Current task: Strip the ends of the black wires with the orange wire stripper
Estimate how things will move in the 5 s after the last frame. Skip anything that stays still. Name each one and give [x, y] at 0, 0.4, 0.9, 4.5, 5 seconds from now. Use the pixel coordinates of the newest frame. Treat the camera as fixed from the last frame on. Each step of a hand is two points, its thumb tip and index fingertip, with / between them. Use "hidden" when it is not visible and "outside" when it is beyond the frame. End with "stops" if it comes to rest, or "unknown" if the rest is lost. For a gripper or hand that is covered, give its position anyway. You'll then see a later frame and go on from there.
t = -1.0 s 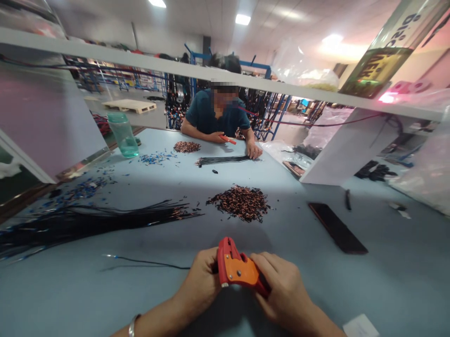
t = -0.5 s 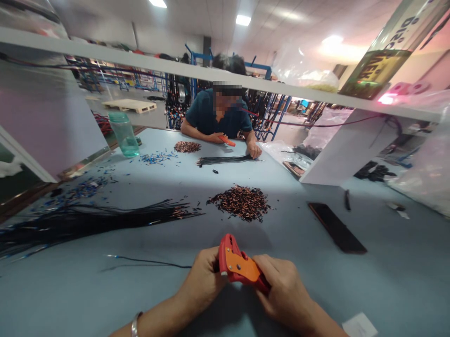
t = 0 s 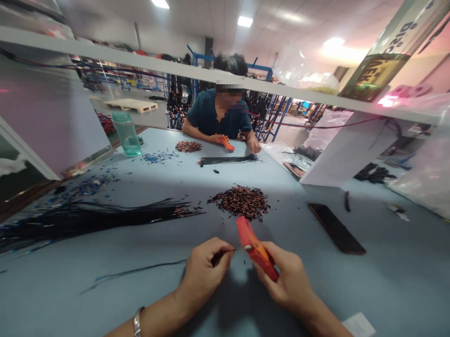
orange and red wire stripper: [259, 253] [288, 240] [292, 237] outside outside
single black wire with blue tip: [158, 266] [160, 265] [166, 273] [166, 273] [159, 264]
left hand: [232, 250]/[236, 259] [225, 254]/[239, 246] [236, 272]/[250, 262] unknown
right hand: [257, 263]/[253, 253] [278, 252]/[269, 242] [284, 242]/[275, 235] outside/[181, 325] [196, 252]/[196, 253]

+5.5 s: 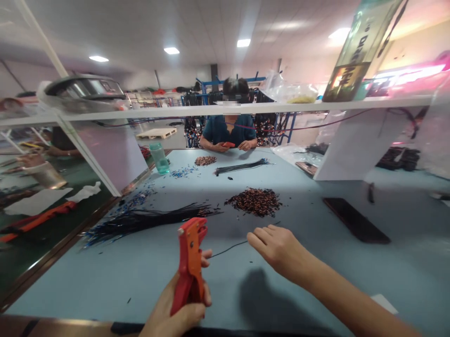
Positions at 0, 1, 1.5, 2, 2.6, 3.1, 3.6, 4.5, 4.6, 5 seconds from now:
orange and red wire stripper: [191, 267] [238, 233] [252, 247] [242, 234] [232, 230] [247, 241] stops
single black wire with blue tip: [231, 248] [248, 226] [263, 239] [277, 238] [290, 238] [299, 240] [305, 243] stops
left hand: [209, 292]/[212, 255] [254, 245]/[248, 228] [263, 267]/[262, 251] [248, 254]/[255, 237] [235, 240]/[244, 226] [238, 271]/[254, 253] [239, 272]/[260, 250] [238, 269]/[260, 248] [236, 271]/[261, 247] [234, 274]/[262, 247]
right hand: [261, 237]/[252, 247] [291, 243]/[284, 239] [283, 223]/[273, 220] unknown

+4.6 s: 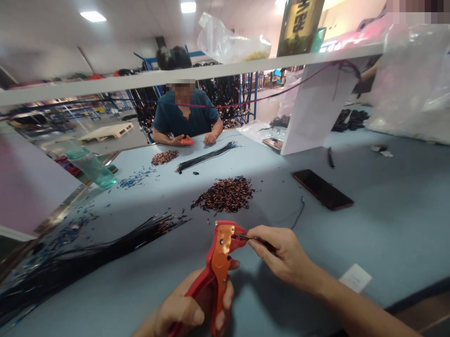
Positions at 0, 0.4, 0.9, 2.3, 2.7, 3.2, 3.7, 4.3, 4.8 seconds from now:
orange and red wire stripper: [217, 271] [216, 273] [215, 273] [213, 277] [212, 277] [214, 275] [203, 266] [216, 268] [214, 271]
left hand: [203, 326]/[235, 265] outside/[236, 268] outside/[233, 266] [206, 323]/[233, 278] [206, 323]/[232, 285] [212, 316]/[229, 287] [205, 302]/[224, 270] [215, 312]/[232, 267] [228, 304]/[227, 256]
right hand: [252, 239]/[246, 244] [253, 241]/[247, 249] [254, 245]/[247, 251] [253, 249]/[250, 259] [253, 249]/[250, 259] [257, 248]/[251, 259] [254, 239]/[248, 247] [249, 249]/[247, 257] [244, 251]/[245, 264]

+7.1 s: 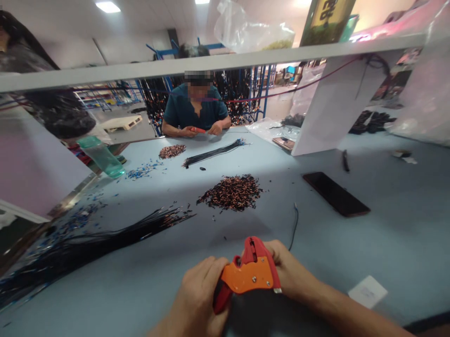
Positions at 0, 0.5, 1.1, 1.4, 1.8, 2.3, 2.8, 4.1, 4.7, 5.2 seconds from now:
orange and red wire stripper: [240, 277] [239, 273] [211, 259] [211, 257] [222, 267] [219, 265] [222, 271] [224, 272] [226, 272] [226, 269]
left hand: [221, 292]/[233, 270] [218, 290]/[232, 278] [221, 285]/[228, 264] [202, 280]/[231, 261] [207, 309]/[242, 276] [213, 311]/[239, 265] [214, 320]/[242, 272] [220, 325]/[242, 288] [227, 319]/[241, 294] [229, 312]/[239, 296]
right hand: [239, 273]/[260, 278] [241, 275]/[252, 282] [244, 251]/[245, 260] [251, 245]/[244, 253] [245, 258]/[243, 266] [259, 237]/[256, 244] [257, 239]/[252, 244] [260, 244]/[254, 253] stops

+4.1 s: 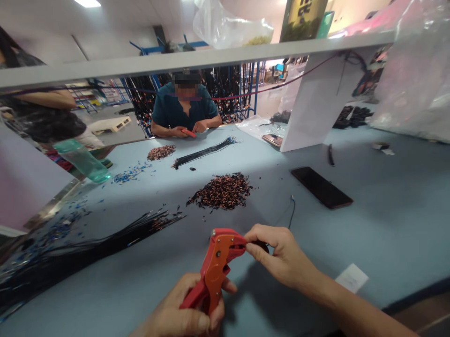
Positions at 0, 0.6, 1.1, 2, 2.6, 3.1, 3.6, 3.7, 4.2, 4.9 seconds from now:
orange and red wire stripper: [212, 274] [214, 274] [215, 271] [195, 259] [233, 284] [233, 282] [231, 282] [231, 282] [231, 281] [217, 265]
single black wire with blue tip: [283, 238] [283, 239] [282, 239] [284, 236] [275, 245] stops
left hand: [207, 329]/[232, 288] [215, 322]/[231, 294] [217, 315]/[228, 297] [207, 297]/[213, 255] [213, 302]/[226, 264] [214, 298]/[225, 263] [216, 295]/[224, 271] [216, 294]/[224, 272] [210, 291]/[221, 280] [211, 293]/[218, 277]
right hand: [248, 243]/[243, 252] [248, 244]/[243, 254] [247, 242]/[241, 252] [247, 235]/[247, 242] [230, 269]/[239, 267] [228, 280]/[238, 278] [225, 279]/[246, 282] [225, 279]/[247, 281] [226, 282]/[247, 278] [229, 259]/[233, 269]

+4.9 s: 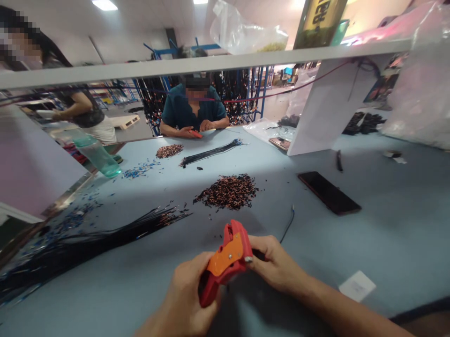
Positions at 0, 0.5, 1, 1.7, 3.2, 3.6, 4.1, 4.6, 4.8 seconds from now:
orange and red wire stripper: [223, 261] [196, 246] [186, 239] [165, 232] [180, 238] [198, 252] [205, 259] [220, 264] [224, 264]
single black wire with blue tip: [280, 243] [280, 240] [274, 250] [269, 256] [303, 207] [272, 243] [280, 240] stops
left hand: [216, 288]/[224, 273] [198, 273]/[214, 249] [191, 255]/[206, 236] [171, 243]/[187, 225] [181, 251]/[202, 235] [191, 284]/[216, 260] [203, 307]/[223, 273] [213, 298]/[226, 268] [215, 287]/[226, 263]
right hand: [236, 255]/[239, 266] [245, 248]/[238, 255] [237, 264]/[239, 276] [236, 264]/[236, 275] [264, 205]/[262, 211] [242, 232]/[241, 239] [247, 231]/[248, 240] stops

